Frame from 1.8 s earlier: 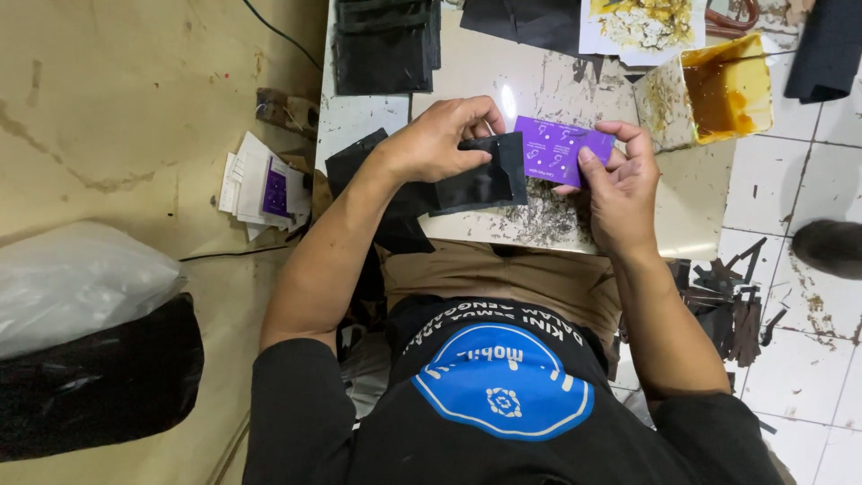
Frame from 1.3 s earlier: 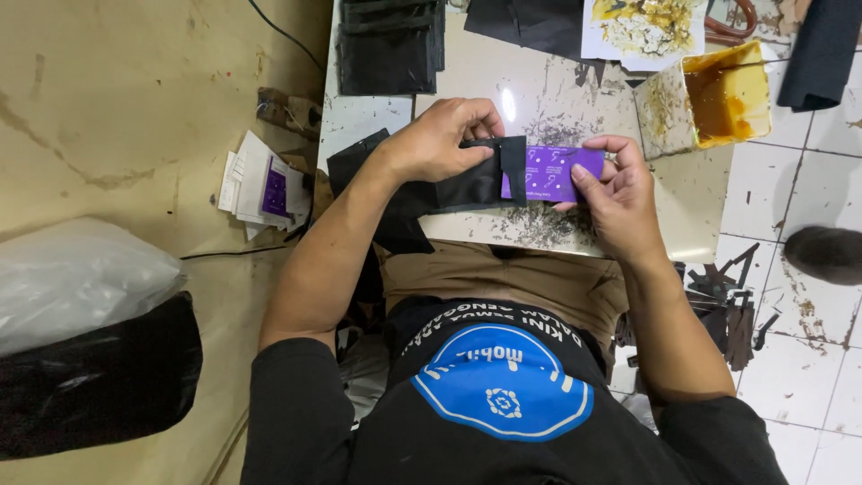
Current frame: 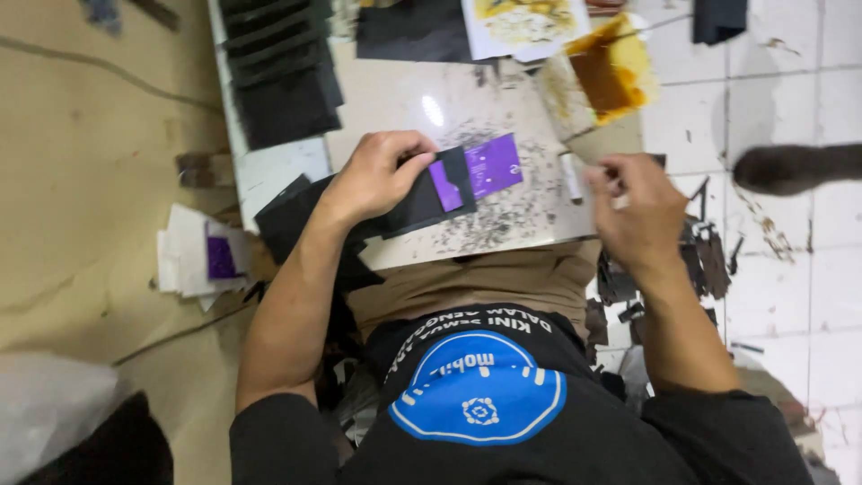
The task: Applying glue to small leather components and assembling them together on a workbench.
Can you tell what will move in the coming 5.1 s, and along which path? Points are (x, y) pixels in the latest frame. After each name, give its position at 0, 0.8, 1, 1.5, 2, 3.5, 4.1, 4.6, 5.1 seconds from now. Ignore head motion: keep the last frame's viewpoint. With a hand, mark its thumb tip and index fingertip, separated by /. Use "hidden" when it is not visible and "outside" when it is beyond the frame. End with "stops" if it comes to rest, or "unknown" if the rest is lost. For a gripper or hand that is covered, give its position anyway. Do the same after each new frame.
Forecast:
small white glue applicator: (571, 176) (622, 57) (604, 58) (636, 63) (633, 164) (487, 160) (459, 145) (469, 163) (458, 156)
left hand: (434, 156)/(440, 157) (447, 206)/(433, 150) stops
right hand: (588, 170)/(599, 163) (630, 68)/(624, 43) (605, 67)/(606, 45) (647, 55)/(620, 43) (654, 158)/(630, 131) (497, 159)/(476, 149) (461, 144)/(445, 138) (487, 160)/(462, 160) (468, 149)/(447, 149)

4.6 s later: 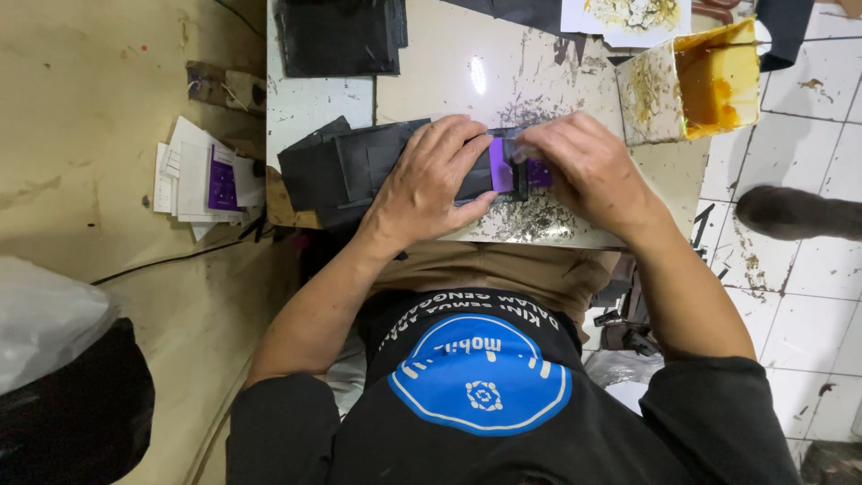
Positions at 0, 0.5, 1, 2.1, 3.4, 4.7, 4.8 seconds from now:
small white glue applicator: (527, 148) (518, 137) (532, 149) (723, 72) (514, 149) (532, 183) (526, 179)
right hand: (548, 149)/(521, 144) (530, 132)/(508, 128) (549, 151)/(526, 142) (737, 75)/(710, 65) (525, 145)/(512, 134) (539, 181)/(529, 173) (531, 179)/(526, 170)

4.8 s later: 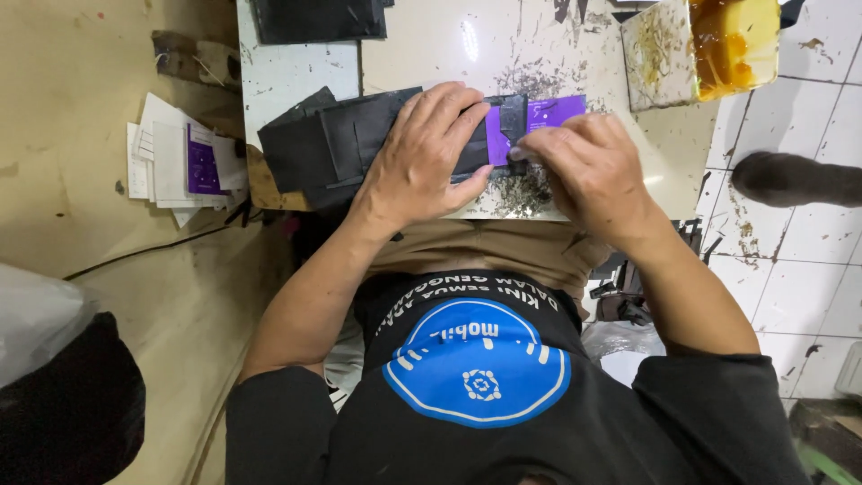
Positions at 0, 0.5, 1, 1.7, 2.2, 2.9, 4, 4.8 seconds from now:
purple card: (536, 127) (536, 127) (536, 127) (536, 127) (536, 127) (533, 128) (503, 66) (502, 64)
black leather wallet panel with lining: (469, 140) (468, 141) (469, 141) (470, 142) (468, 141) (469, 139) (508, 145) (508, 141)
small white glue applicator: (527, 152) (527, 107) (525, 132) (525, 132) (534, 168) (792, 53) (718, 185) (584, 88)
left hand: (488, 166)/(485, 105) (489, 167)/(485, 105) (489, 167)/(486, 106) (490, 167)/(486, 107) (492, 170)/(490, 99) (480, 172)/(487, 89) (505, 156)/(461, 80) (504, 121)/(482, 34)
right hand: (532, 152)/(526, 142) (533, 106)/(531, 89) (538, 131)/(520, 123) (529, 132)/(525, 119) (543, 165)/(529, 155) (802, 58)/(801, 38) (747, 192)/(737, 155) (599, 86)/(591, 64)

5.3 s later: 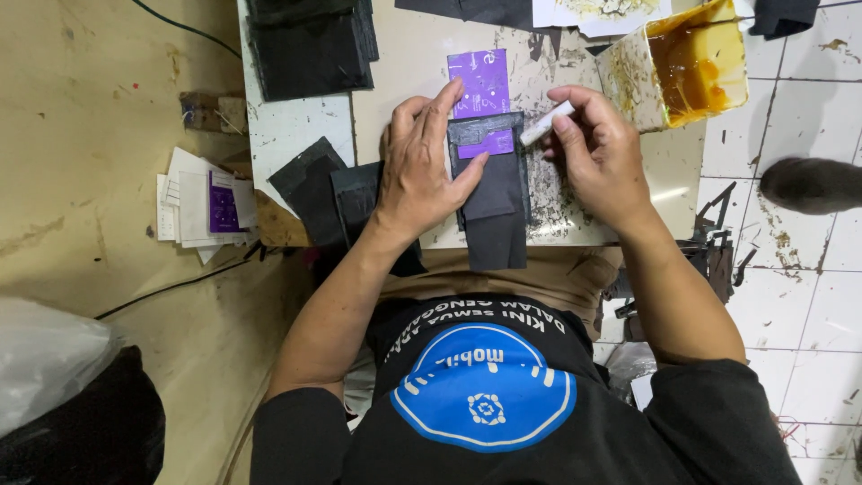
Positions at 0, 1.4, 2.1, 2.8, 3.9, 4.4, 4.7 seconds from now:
small white glue applicator: (547, 123) (534, 146) (542, 226) (467, 154) (625, 164) (619, 159) (619, 159)
left hand: (486, 157)/(454, 81) (493, 171)/(460, 85) (492, 171)/(461, 88) (451, 135)/(439, 73) (464, 265)/(478, 185) (481, 251)/(492, 246) (486, 235)/(492, 223)
right hand: (558, 118)/(550, 97) (542, 144)/(536, 125) (551, 232)/(537, 215) (464, 153)/(458, 145) (633, 180)/(643, 178) (648, 186)/(651, 175) (542, 237)/(558, 214)

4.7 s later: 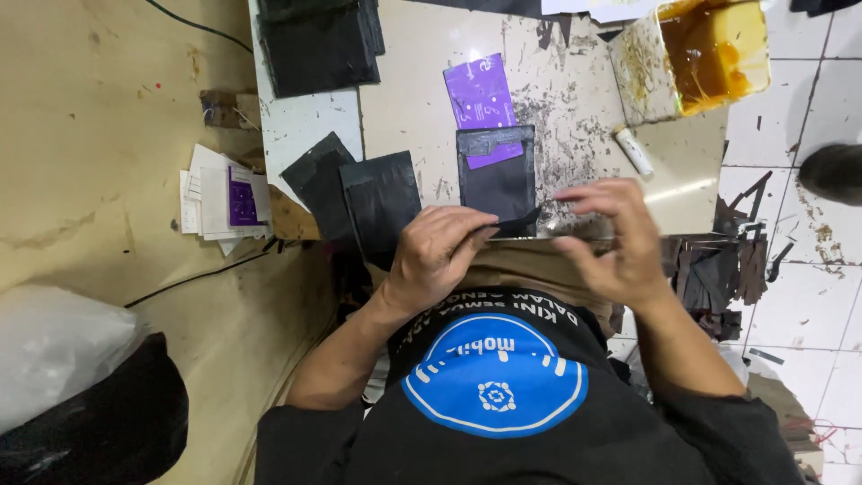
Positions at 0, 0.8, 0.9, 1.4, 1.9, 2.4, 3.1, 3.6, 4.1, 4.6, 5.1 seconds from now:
black leather wallet panel with lining: (496, 183) (488, 164) (486, 162) (487, 154) (483, 162) (483, 164) (481, 166) (477, 164) (480, 165) (476, 163) (480, 154)
left hand: (490, 230)/(496, 218) (465, 157)/(460, 169) (466, 156)/(461, 168) (464, 174)/(459, 173) (517, 238)/(521, 219) (509, 240)/(525, 219) (518, 237)/(527, 219) (493, 238)/(502, 222) (492, 241)/(503, 221) (471, 177)/(460, 151) (464, 156)/(452, 167)
right hand: (548, 233)/(565, 209) (517, 150)/(517, 146) (517, 149)/(517, 145) (500, 171)/(516, 110) (488, 156)/(496, 107) (478, 137)/(486, 90) (465, 124)/(465, 76) (465, 160)/(458, 114) (466, 113)/(471, 73) (474, 158)/(489, 99) (500, 151)/(513, 137)

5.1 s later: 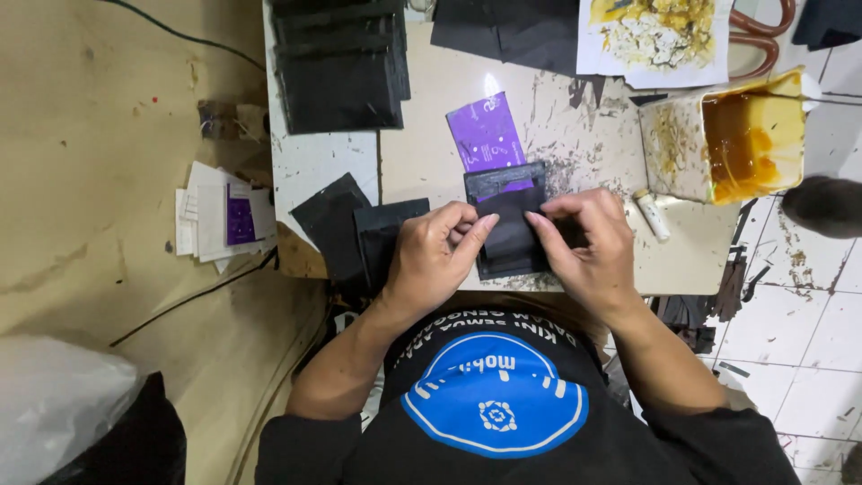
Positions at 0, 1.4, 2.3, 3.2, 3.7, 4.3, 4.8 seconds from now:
black leather wallet panel with lining: (509, 221) (504, 215) (504, 222) (509, 226) (511, 226) (506, 240) (494, 240)
left hand: (493, 222)/(479, 230) (484, 194)/(467, 218) (480, 198)/(462, 217) (481, 215)/(486, 178) (537, 312)/(552, 220) (458, 194)/(451, 161) (473, 189)/(456, 151)
right hand: (528, 217)/(544, 207) (525, 194)/(523, 178) (488, 215)/(483, 183) (596, 182)/(563, 164) (558, 196)/(536, 176) (506, 209)/(530, 148) (453, 276)/(482, 186)

